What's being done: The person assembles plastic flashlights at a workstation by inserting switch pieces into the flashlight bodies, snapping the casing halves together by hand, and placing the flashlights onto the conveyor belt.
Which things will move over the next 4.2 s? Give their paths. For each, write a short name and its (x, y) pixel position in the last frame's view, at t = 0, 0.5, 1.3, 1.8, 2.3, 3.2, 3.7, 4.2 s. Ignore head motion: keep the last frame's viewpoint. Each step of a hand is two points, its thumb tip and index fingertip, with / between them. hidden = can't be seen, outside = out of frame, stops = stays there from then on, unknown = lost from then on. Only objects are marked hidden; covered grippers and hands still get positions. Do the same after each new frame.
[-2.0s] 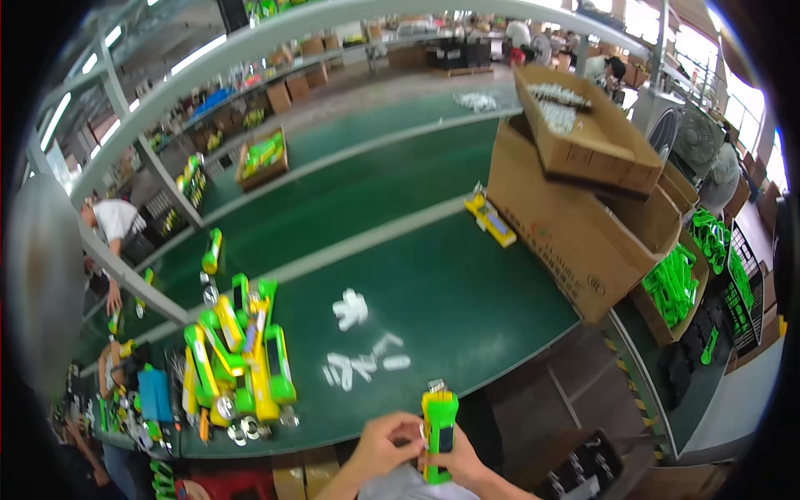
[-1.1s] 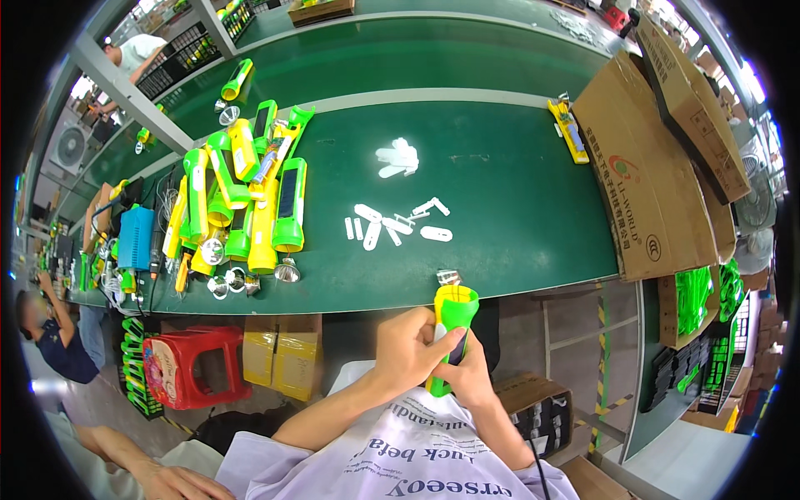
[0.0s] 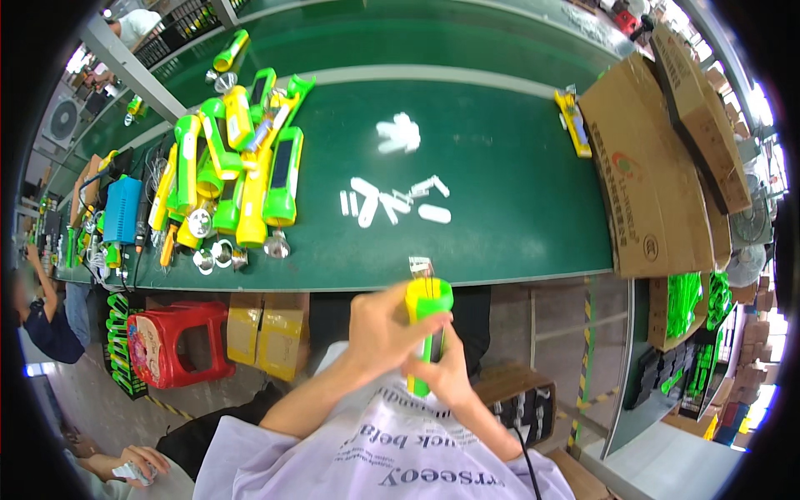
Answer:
green and yellow flashlight: (428, 335) (424, 332) (430, 331) (462, 325) (487, 337) (485, 341) (464, 353) (465, 356)
white oval switch cover: hidden (420, 332) (433, 330) (470, 326) (496, 339) (497, 343) (477, 351) (476, 352)
small white switch button: hidden hidden hidden hidden (407, 139) (481, 333) (457, 339) (458, 336)
left hand: (443, 316)/(428, 290) (436, 295)/(411, 291) (429, 331)/(428, 302) (362, 175)/(362, 166) (404, 151)/(401, 143) (476, 335)/(479, 328) (452, 340)/(439, 340) (460, 332)/(441, 335)
right hand: (401, 360)/(411, 328) (403, 352)/(408, 326) (407, 348)/(408, 337) (442, 347)/(439, 336) (474, 360)/(465, 351) (482, 377)/(459, 361) (457, 381)/(446, 374) (455, 376)/(447, 375)

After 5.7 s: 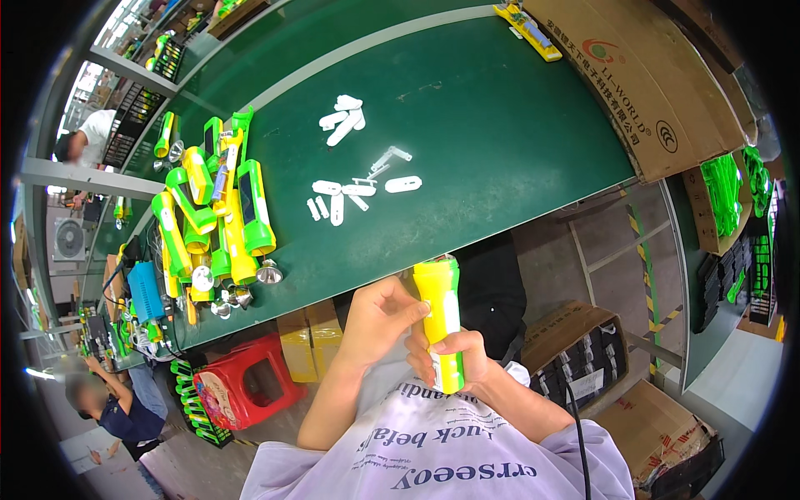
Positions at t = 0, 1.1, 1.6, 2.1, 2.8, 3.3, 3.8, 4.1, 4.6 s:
green and yellow flashlight: (441, 324) (445, 332) (454, 330) (458, 306) (455, 301) (459, 325) (446, 339) (445, 340) (439, 339)
white oval switch cover: (451, 312) (456, 322) (467, 320) (471, 303) (471, 312) (472, 318) (457, 331) (455, 329) (449, 332)
small white switch button: (428, 307) (431, 316) hidden hidden hidden hidden hidden (432, 327) (425, 332)
left hand: (424, 305)/(411, 311) (418, 314)/(461, 295) (445, 315)/(470, 292) (451, 292)/(468, 290) (451, 296)/(463, 297) (458, 311)/(466, 301) (434, 327)/(452, 309) (416, 321)/(446, 305) (424, 328)/(440, 304)

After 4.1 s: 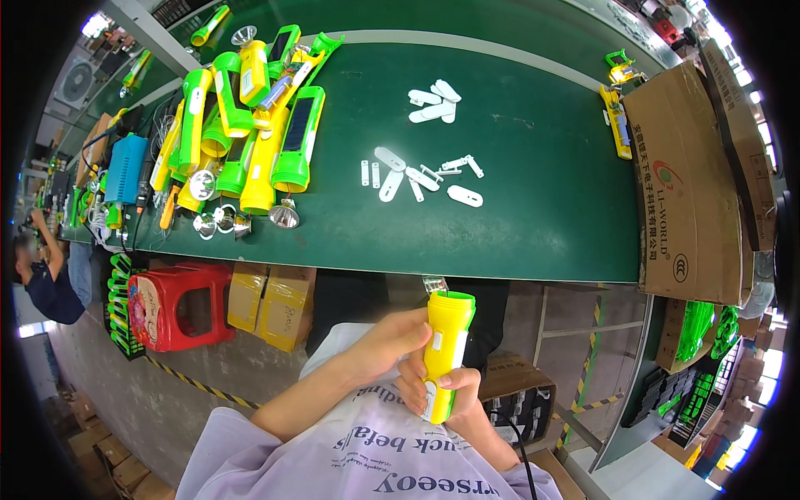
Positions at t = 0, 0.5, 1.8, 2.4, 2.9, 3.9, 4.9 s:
green and yellow flashlight: (445, 356) (440, 353) (467, 383) (416, 355) (435, 353) (439, 368) (468, 331)
white oval switch cover: (459, 350) (452, 351) hidden (398, 360) hidden hidden hidden
left hand: (428, 330)/(453, 323) (431, 338)/(449, 321) (441, 442)/(455, 376) (392, 398)/(395, 354) (409, 391)/(419, 352) (397, 402)/(434, 380) (450, 363)/(440, 321)
right hand: (445, 380)/(425, 374) (434, 384)/(419, 373) (480, 311)/(455, 341) (432, 325)/(448, 324) (520, 337)/(461, 303) (458, 391)/(475, 307) (536, 281)/(502, 301)

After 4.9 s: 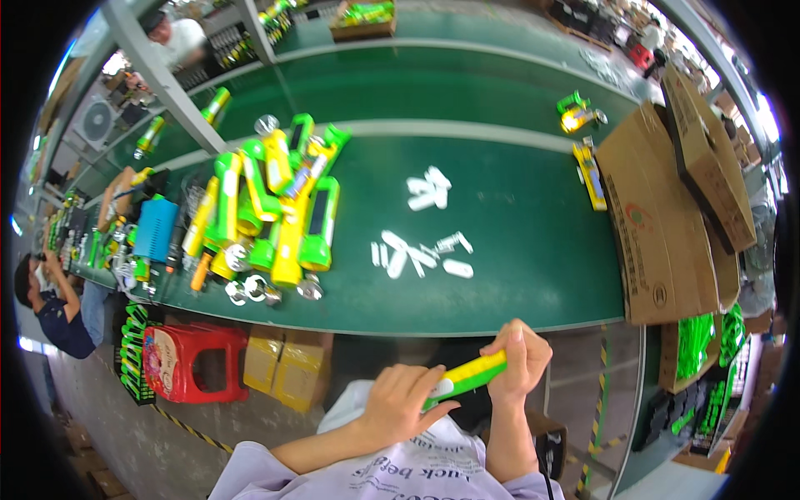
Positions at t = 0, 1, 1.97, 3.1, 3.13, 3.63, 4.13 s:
green and yellow flashlight: (465, 377) (354, 75) (341, 75) stops
green and yellow flashlight: (575, 114) (575, 114) (567, 106) (492, 302) (493, 299) (497, 286) (492, 288)
left hand: (451, 405)/(440, 371) (350, 74)/(340, 84) (559, 120)/(541, 87) (472, 310)/(472, 282) (473, 308)/(473, 281) (396, 287)/(396, 277) (396, 307)/(395, 303)
right hand: (513, 330)/(489, 350) (531, 288)/(527, 300) (532, 283)/(530, 291) (493, 295)/(471, 285) (494, 293)/(472, 284) (512, 283)/(486, 270) (517, 283)/(486, 270)

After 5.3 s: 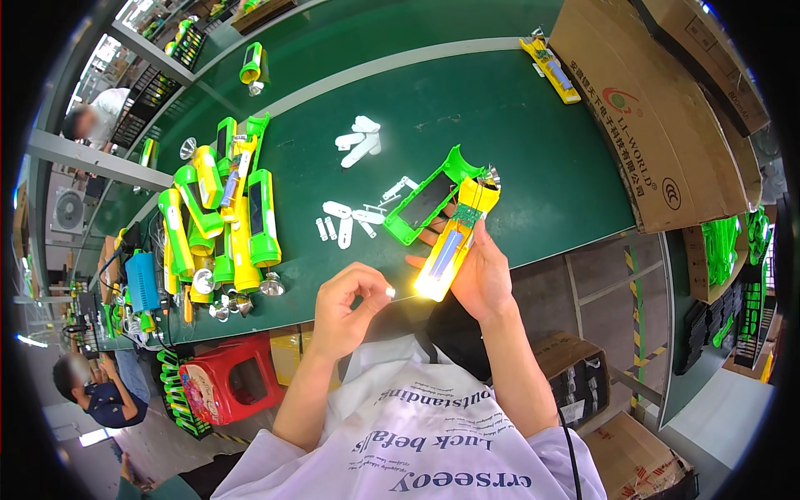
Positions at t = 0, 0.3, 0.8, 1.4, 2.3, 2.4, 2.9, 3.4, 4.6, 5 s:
green and yellow flashlight: (450, 230) (450, 232) (452, 230) (453, 230) (451, 228) (451, 230) (433, 257) (435, 267) (434, 273) (437, 279)
narrow white switch slider: (390, 291) (417, 284) (419, 288) (416, 291) hidden hidden hidden hidden hidden hidden
left hand: (386, 294)/(384, 295) (413, 291)/(416, 293) (418, 290)/(422, 293) (415, 289)/(411, 284) (427, 212)/(433, 197) (434, 233)/(435, 205) (413, 294)/(408, 253) (422, 308)/(411, 267) (432, 318)/(419, 273) (436, 324)/(423, 274)
right hand: (484, 217)/(446, 203) (482, 219)/(447, 204) (488, 220)/(452, 204) (488, 223)/(455, 204) (473, 228)/(448, 211) (467, 230)/(446, 210) (447, 249)/(436, 225) (439, 262)/(431, 233) (437, 267)/(422, 242) (439, 278)/(420, 249)

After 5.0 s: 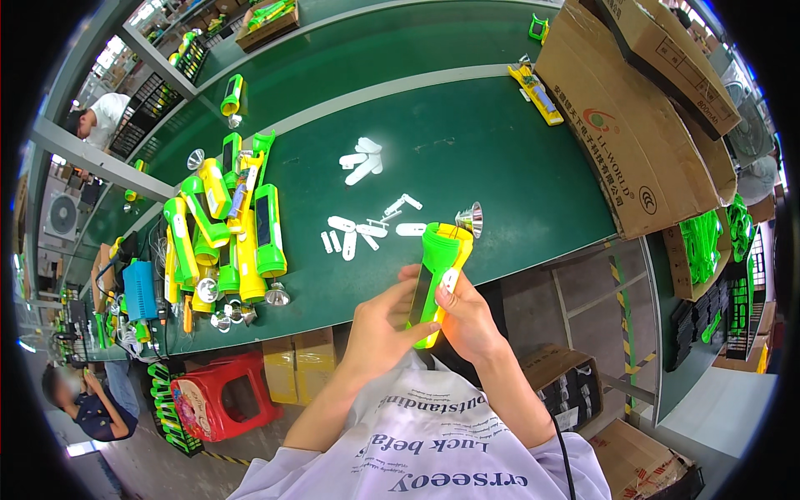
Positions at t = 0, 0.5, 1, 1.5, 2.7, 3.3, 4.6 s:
green and yellow flashlight: (436, 285) (433, 287) (463, 283) (472, 294) (489, 302) (473, 306) (469, 313)
white oval switch cover: hidden hidden hidden hidden (373, 188) (384, 265) (421, 293)
left hand: (436, 327)/(422, 281) (430, 331)/(419, 288) (450, 330)/(438, 288) (458, 345)/(454, 311) (360, 190)/(363, 185) (377, 275)/(373, 264) (411, 308)/(426, 278)
right hand: (440, 281)/(420, 259) (426, 288)/(420, 260) (457, 283)/(460, 257) (453, 307)/(461, 259) (470, 317)/(477, 281) (453, 321)/(462, 289) (446, 330)/(456, 289)

